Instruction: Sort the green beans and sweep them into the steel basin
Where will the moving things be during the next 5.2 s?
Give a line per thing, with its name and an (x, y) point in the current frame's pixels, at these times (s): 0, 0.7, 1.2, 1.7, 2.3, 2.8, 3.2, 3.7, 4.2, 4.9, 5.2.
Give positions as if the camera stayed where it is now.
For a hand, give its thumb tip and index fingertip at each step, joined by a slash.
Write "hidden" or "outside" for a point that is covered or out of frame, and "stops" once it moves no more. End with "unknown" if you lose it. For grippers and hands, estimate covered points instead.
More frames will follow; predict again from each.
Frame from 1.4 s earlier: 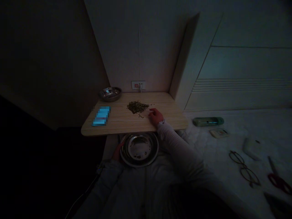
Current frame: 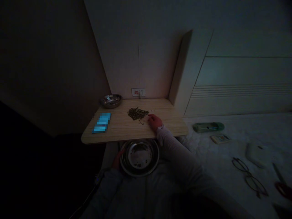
clear plastic scraper: (145, 119) (144, 120) (143, 120) (142, 121) (141, 123) (141, 123) (151, 123) (151, 126) (150, 127) stops
right hand: (149, 118)/(148, 116) (149, 119)/(147, 118) (148, 120)/(146, 119) (149, 120)/(146, 119) (148, 122)/(146, 122) (148, 123)/(146, 122) (158, 124)/(157, 124) (157, 125)/(156, 126) (156, 125)/(155, 127) stops

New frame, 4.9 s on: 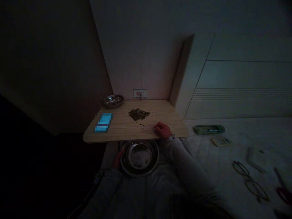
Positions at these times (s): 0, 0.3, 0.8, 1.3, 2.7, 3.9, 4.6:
clear plastic scraper: (149, 128) (149, 127) (143, 122) (143, 122) (141, 126) (143, 128) (154, 132)
right hand: (156, 128)/(155, 129) (156, 127)/(155, 127) (150, 122)/(148, 123) (150, 123)/(148, 122) (148, 126)/(146, 125) (150, 126)/(150, 128) (162, 133)/(160, 133)

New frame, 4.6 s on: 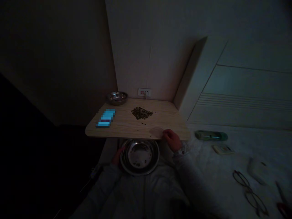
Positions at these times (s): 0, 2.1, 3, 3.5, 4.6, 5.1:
clear plastic scraper: (156, 132) (140, 127) (140, 130) (143, 125) (151, 122) (151, 123)
right hand: (164, 134)/(162, 134) (148, 126)/(145, 126) (146, 128)/(145, 129) (151, 125)/(149, 126) (159, 122)/(157, 122) (158, 123)/(156, 124)

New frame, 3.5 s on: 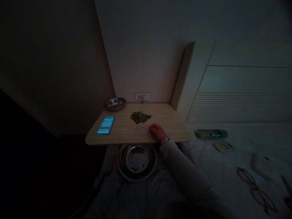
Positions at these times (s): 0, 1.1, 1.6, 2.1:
clear plastic scraper: (143, 130) (150, 125) stops
right hand: (150, 129)/(149, 129) (158, 125)/(156, 125) stops

